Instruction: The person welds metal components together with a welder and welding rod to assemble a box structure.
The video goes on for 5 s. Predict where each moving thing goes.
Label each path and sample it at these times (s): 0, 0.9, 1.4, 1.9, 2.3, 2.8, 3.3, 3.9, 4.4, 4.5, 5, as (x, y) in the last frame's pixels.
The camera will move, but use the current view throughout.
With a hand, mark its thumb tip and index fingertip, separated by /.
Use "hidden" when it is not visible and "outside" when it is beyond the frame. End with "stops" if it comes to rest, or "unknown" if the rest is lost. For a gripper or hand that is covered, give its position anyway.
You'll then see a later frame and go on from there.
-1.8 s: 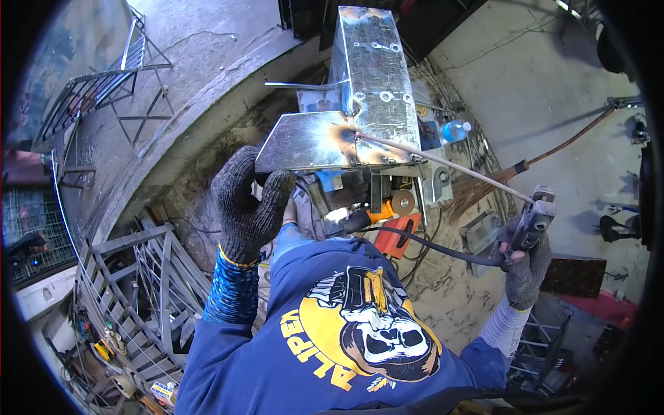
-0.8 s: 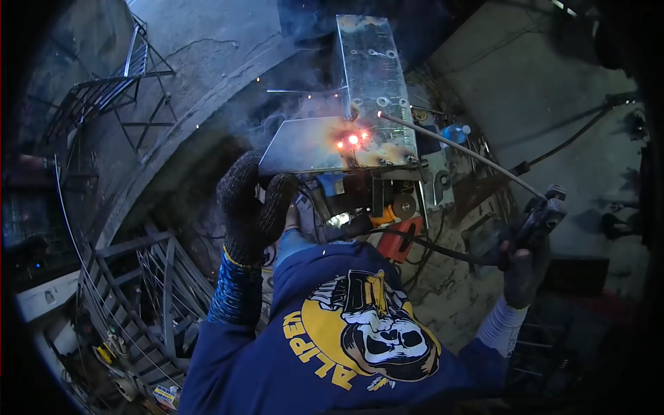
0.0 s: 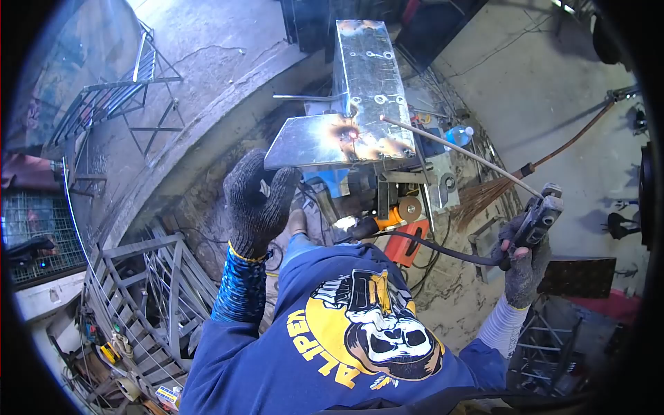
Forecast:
L-shaped sheet metal box structure: (362, 115) (362, 114) (361, 118) (368, 116) (374, 135) (374, 117) (387, 92) (372, 150) (339, 157) (342, 152) (348, 163)
electrode holder with welding rod: (536, 221) (537, 208) (492, 173) (447, 160) (490, 202) (488, 205) (501, 228) (525, 219) (501, 195) stops
left hand: (294, 170)/(279, 164) (290, 175)/(283, 165) (292, 174)/(272, 147) (310, 171)/(277, 115) (314, 171)/(324, 105) (313, 136)/(316, 76) (330, 48)/outside (313, 140)/(295, 123) (286, 131)/(277, 105) (285, 124)/(276, 98) (282, 88)/(286, 81)
right hand: (522, 248)/(518, 221) (524, 232)/(516, 208) (452, 187)/(466, 171) (403, 170)/(415, 164) (457, 196)/(465, 195) (459, 202)/(464, 204) (480, 222)/(483, 223) (503, 219)/(510, 216) (470, 199)/(479, 197) (465, 196)/(474, 194) (474, 195)/(481, 193)

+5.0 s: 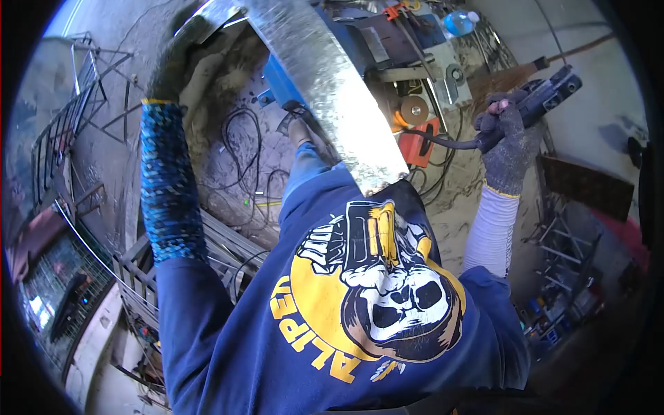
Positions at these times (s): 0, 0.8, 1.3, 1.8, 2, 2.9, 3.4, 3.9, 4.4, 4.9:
L-shaped sheet metal box structure: (316, 73) (300, 62) (300, 45) (291, 36) (294, 35) (291, 34) (281, 31) stops
electrode holder with welding rod: (539, 100) (520, 84) (473, 27) (453, 16) (454, 11) (452, 6) (450, 7) (453, 7) (454, 10) (446, 4)
left hand: (193, 18)/(203, 8) (162, 31)/(194, 20) (191, 28)/(189, 18) (188, 38)/(185, 30) (193, 43)/(184, 37) (199, 51)/(178, 45) (198, 46)/(164, 41) (196, 46)/(166, 46) (210, 48)/(162, 49) (209, 45)/(165, 46)
right hand: (502, 100)/(510, 96) (505, 107)/(496, 94) (461, 56)/(452, 59) (440, 46)/(437, 50) (438, 41)/(439, 41) (438, 37)/(440, 40) (436, 41)/(438, 36) (439, 41)/(441, 34) (438, 46)/(442, 31) (429, 37)/(437, 27)

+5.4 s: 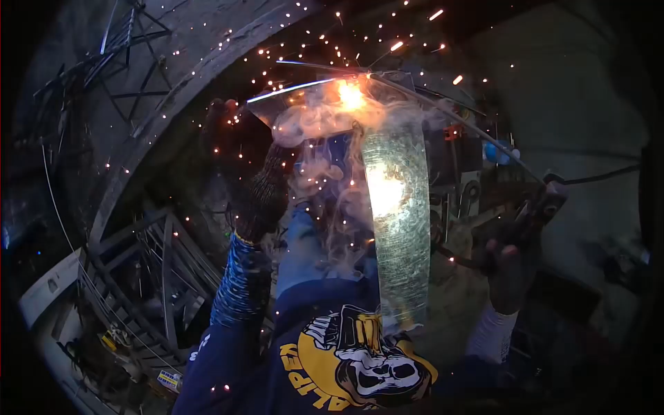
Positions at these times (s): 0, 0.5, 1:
left hand: (311, 151)/(243, 103) (293, 140)/(227, 99) (291, 141)/(231, 98)

